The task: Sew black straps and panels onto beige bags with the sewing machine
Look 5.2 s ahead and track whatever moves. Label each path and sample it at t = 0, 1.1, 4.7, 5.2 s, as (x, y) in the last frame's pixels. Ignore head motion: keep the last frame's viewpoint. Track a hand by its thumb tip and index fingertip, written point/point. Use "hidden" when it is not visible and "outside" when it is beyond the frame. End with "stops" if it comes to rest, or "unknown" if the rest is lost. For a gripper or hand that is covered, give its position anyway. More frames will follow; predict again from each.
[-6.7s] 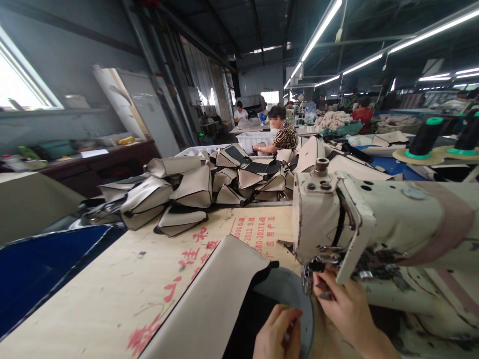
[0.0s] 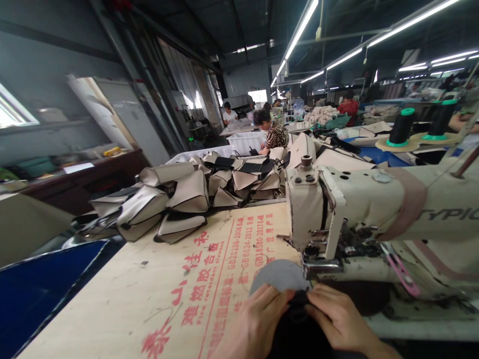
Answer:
beige bag with black lining: (298, 331) (302, 335) (239, 304) (242, 306)
left hand: (284, 308)/(298, 296) (281, 307)/(289, 312) (297, 256)/(289, 274) (297, 257)/(288, 275)
right hand: (310, 307)/(305, 312) (309, 293)/(305, 299) (304, 266)/(294, 275) unknown

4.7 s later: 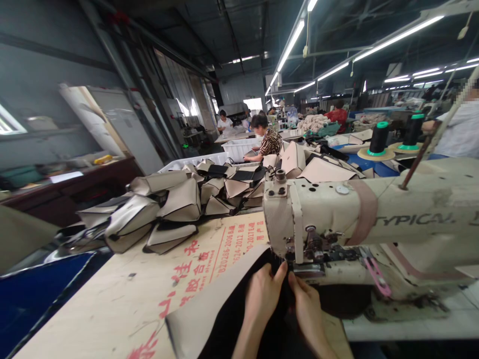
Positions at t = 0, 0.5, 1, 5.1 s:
beige bag with black lining: (225, 314) (227, 316) (227, 321) outside
left hand: (282, 264)/(274, 282) (283, 265)/(273, 283) (283, 267)/(273, 287) (244, 329)/(241, 307)

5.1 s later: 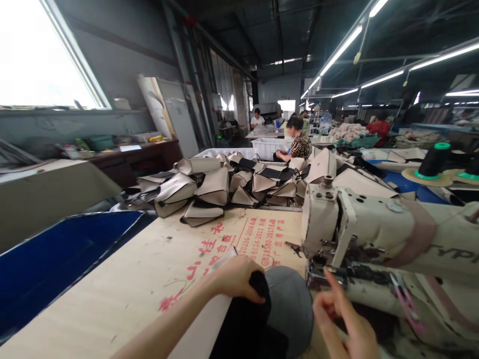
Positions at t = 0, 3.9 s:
beige bag with black lining: (228, 319) outside
left hand: (266, 303)/(264, 284) outside

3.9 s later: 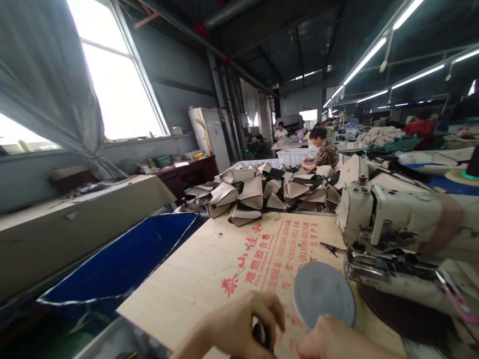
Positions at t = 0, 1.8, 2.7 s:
beige bag with black lining: (262, 337) (351, 286) (348, 286)
right hand: outside (363, 285)/(353, 288) (356, 276)/(350, 270)

